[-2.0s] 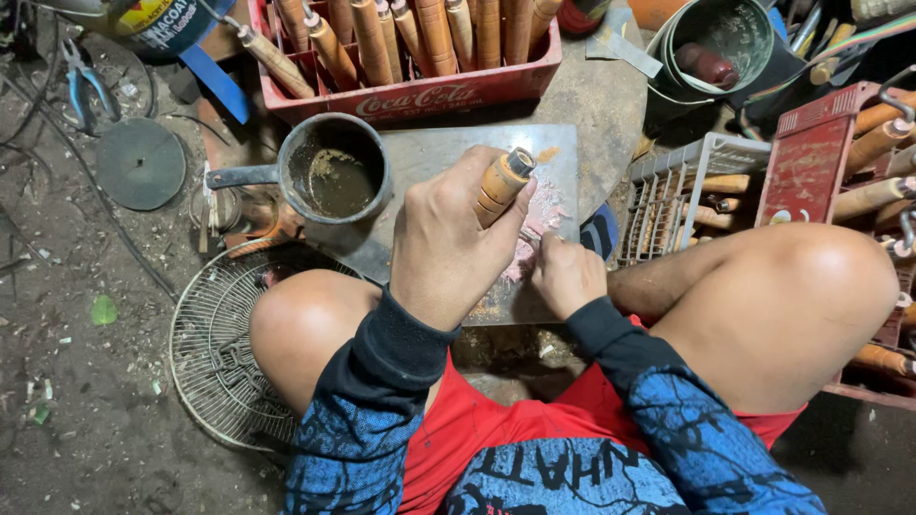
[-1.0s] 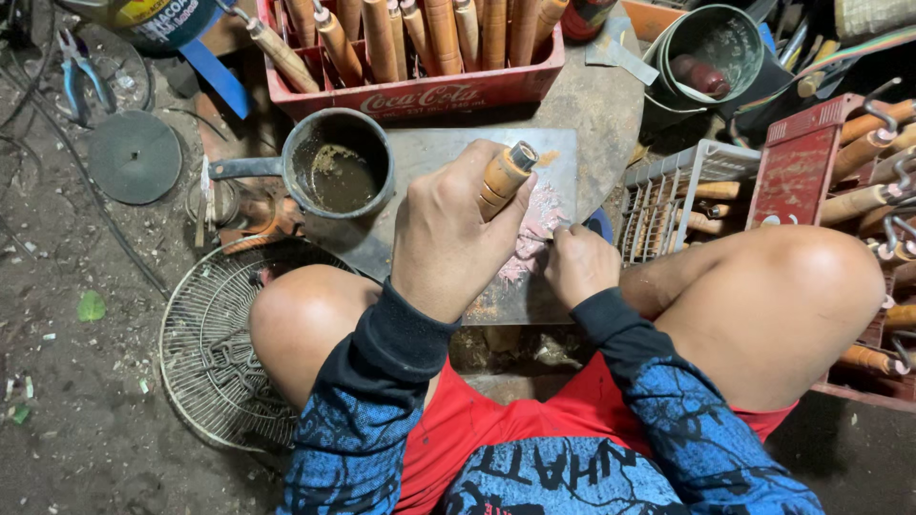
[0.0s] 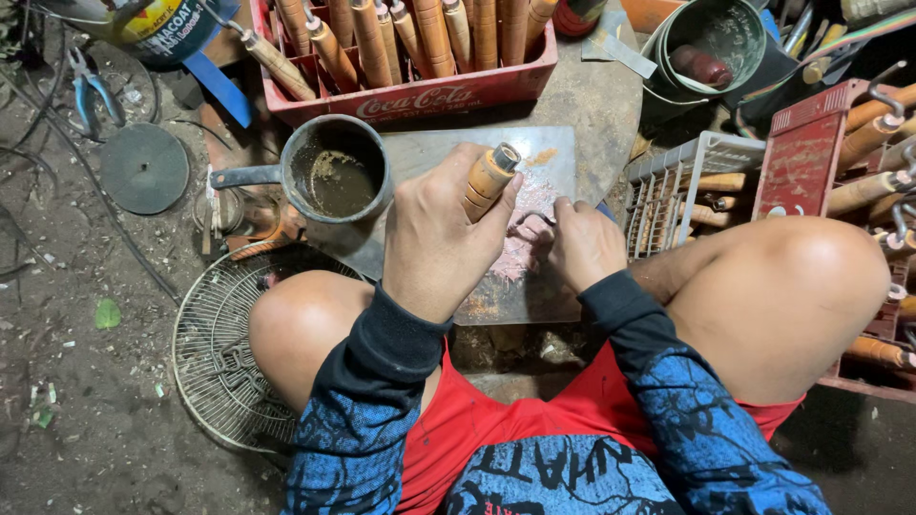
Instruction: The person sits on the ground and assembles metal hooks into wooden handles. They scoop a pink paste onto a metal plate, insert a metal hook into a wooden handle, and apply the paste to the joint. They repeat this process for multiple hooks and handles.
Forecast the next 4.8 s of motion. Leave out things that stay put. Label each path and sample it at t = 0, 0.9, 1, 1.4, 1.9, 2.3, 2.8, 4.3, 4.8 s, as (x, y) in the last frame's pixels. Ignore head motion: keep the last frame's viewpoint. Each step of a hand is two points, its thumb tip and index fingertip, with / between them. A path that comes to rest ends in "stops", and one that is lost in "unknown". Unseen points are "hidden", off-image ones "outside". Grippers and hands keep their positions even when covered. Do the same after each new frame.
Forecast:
wooden handle with metal ferrule: (484, 187) (471, 187) (468, 187) (425, 195) (450, 218) (456, 219) (457, 217) (427, 220) (439, 239)
bent metal hook: (534, 216) (539, 247) (539, 237) (541, 171) (569, 133) (564, 150) (549, 157) (535, 198) (522, 214)
left hand: (518, 179)/(493, 165) (507, 176)/(479, 168) (505, 177)/(476, 166) (466, 181)/(433, 188) (448, 240)/(449, 192) (459, 239)/(460, 197) (447, 248)/(456, 195) (413, 230)/(446, 178) (439, 260)/(448, 212)
right hand: (565, 234)/(566, 219) (547, 239)/(552, 240) (555, 224)/(564, 227) (568, 186)/(581, 171) (610, 176)/(647, 175) (607, 186)/(641, 187) (594, 184)/(616, 195) (564, 229)/(563, 236) (542, 241)/(552, 251)

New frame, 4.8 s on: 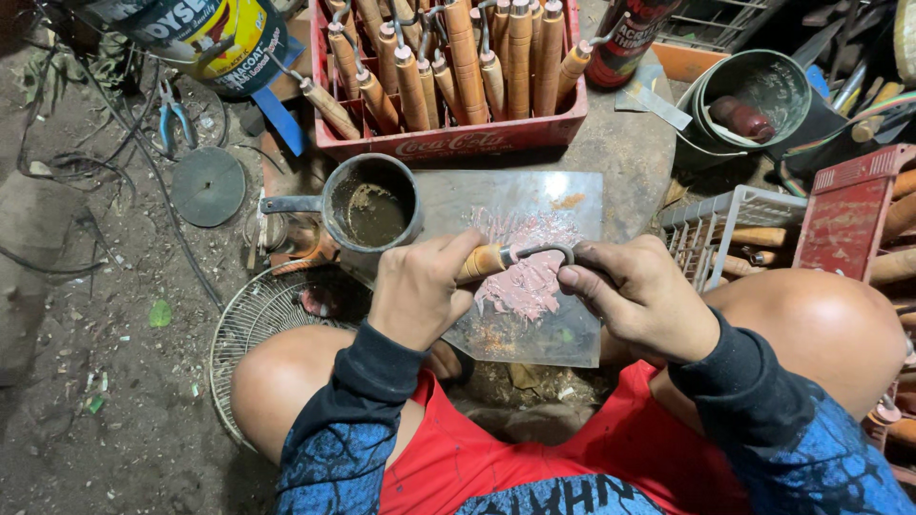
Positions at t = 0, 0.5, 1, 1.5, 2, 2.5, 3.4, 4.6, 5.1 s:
wooden handle with metal ferrule: (469, 266) (473, 261) (463, 291) (471, 247) (494, 286) (501, 255) (478, 282) (484, 285) (492, 278)
bent metal hook: (548, 248) (551, 210) (546, 213) (558, 203) (569, 237) (567, 233) (576, 242) (569, 245) (566, 243)
left hand: (468, 285)/(479, 242) (493, 272)/(480, 245) (480, 239)/(502, 277) (487, 264)/(487, 254) (491, 268)/(514, 303) (517, 269)/(501, 245) (504, 301)/(487, 270) (513, 302)/(501, 276) (504, 294)/(488, 278)
right hand: (566, 275)/(576, 285) (572, 231)/(573, 235) (556, 232)/(562, 234) (564, 237)/(577, 223) (557, 258)/(575, 245) (555, 255)/(580, 260) (597, 267)/(629, 267) (584, 273)/(617, 281) (576, 273)/(601, 279)

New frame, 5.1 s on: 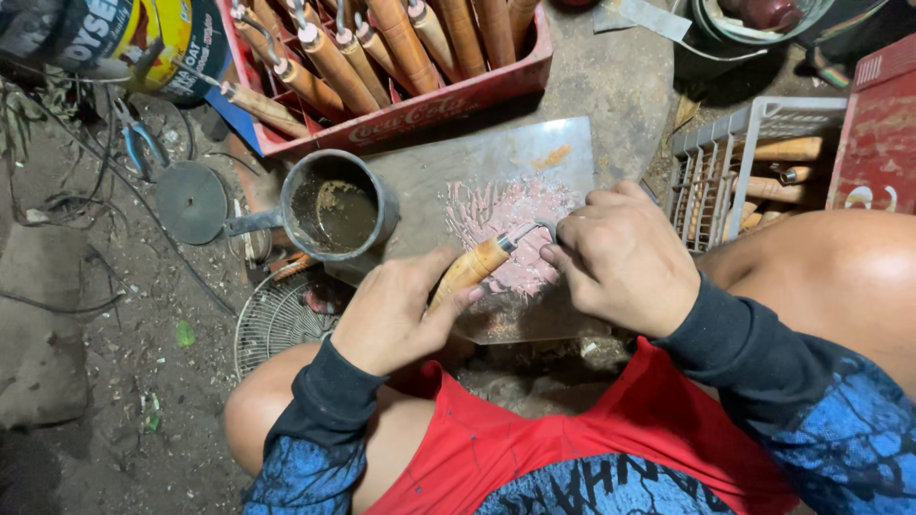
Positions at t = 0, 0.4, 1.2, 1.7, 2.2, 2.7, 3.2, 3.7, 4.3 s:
wooden handle with metal ferrule: (461, 276) (458, 313) (495, 266) (490, 276) (476, 270) (447, 261) (430, 252) stops
bent metal hook: (537, 226) (539, 247) (538, 245) (537, 253) (547, 243) (552, 231) (520, 246) (524, 234) (525, 226)
left hand: (473, 293)/(459, 275) (456, 283)/(485, 318) (511, 278)/(498, 246) (515, 282)/(493, 264) (483, 289)/(466, 260) (452, 279)/(443, 251) (432, 272)/(429, 240) stops
right hand: (552, 258)/(579, 260) (542, 279)/(580, 273) (537, 268)/(564, 273) (540, 279)/(568, 284) (556, 280)/(588, 289) (583, 257)/(615, 272) (544, 268)/(569, 289) (548, 257)/(572, 285) (547, 253)/(584, 282)

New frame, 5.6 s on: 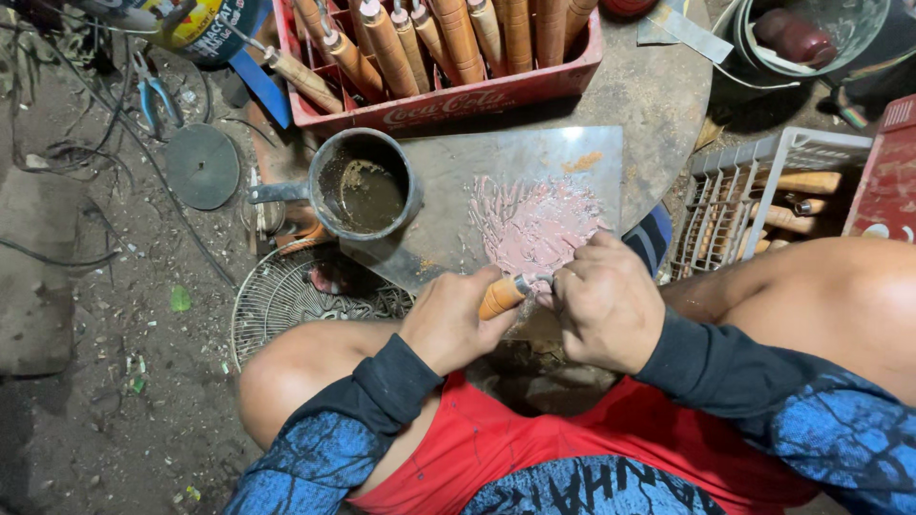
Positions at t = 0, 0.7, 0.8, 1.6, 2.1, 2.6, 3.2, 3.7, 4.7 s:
wooden handle with metal ferrule: (494, 299) (487, 290) (484, 288) (490, 292) (506, 312) (545, 336) (534, 306) (481, 293) (466, 280)
bent metal hook: (542, 279) (527, 277) (527, 274) (537, 295) (551, 329) (585, 318) (564, 280) (461, 316) (513, 270)
left hand: (516, 311)/(500, 291) (513, 301)/(495, 280) (508, 298)/(492, 277) (520, 301)/(499, 273) (503, 337)/(527, 299) (571, 351)/(564, 335) (559, 338)/(563, 314) (521, 311)/(514, 314) (502, 282)/(491, 287)
right hand: (558, 308)/(573, 302) (548, 308)/(557, 296) (539, 311)/(557, 289) (627, 253)/(610, 306) (648, 381)/(649, 366) (739, 357)/(715, 380) (690, 281)/(700, 319) (535, 359)/(589, 317) (517, 291)/(532, 291)

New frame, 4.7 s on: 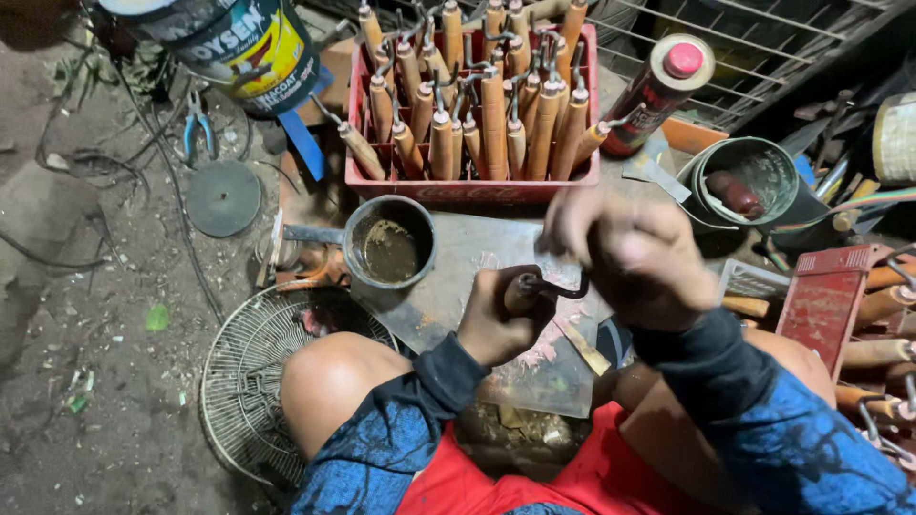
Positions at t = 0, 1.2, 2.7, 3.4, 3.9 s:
wooden handle with metal ferrule: (520, 293) (530, 319) (497, 285) (484, 285) (474, 278)
bent metal hook: (564, 290) (556, 307) (583, 268) (568, 246) (555, 238)
left hand: (552, 300)/(541, 302) (558, 324)/(552, 313) (511, 300)/(527, 279) (503, 302)/(516, 275) (497, 289)/(506, 272)
right hand: (645, 254)/(632, 273) (629, 327)/(655, 347) (787, 195)/(750, 178) (614, 311)/(563, 278) (619, 328)/(569, 302)

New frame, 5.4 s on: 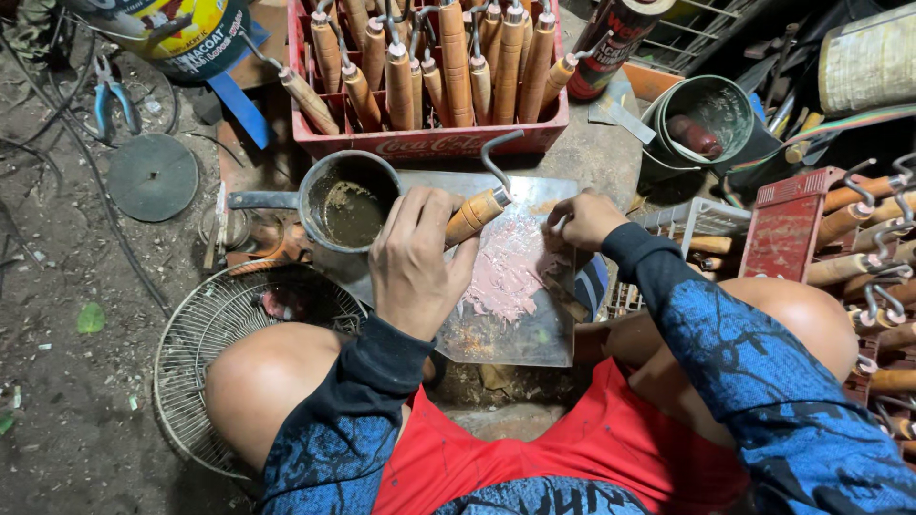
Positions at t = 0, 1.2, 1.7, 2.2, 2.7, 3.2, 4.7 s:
wooden handle with metal ferrule: (458, 225) (408, 241) (338, 279) (381, 260) (478, 236) (494, 232) (473, 228)
bent metal hook: (490, 152) (431, 170) (347, 205) (426, 197) (496, 162) (514, 161) (493, 155)
left hand: (469, 239)/(455, 206) (436, 241)/(395, 225) (374, 274)/(330, 263) (411, 270)/(387, 233) (517, 246)/(479, 214) (530, 239)/(497, 205) (515, 233)/(475, 206)
right hand: (569, 231)/(553, 224) (492, 219)/(458, 197) (391, 227)/(393, 214) (438, 256)/(438, 238) (580, 251)/(543, 198) (565, 271)/(547, 198) (538, 274)/(526, 194)

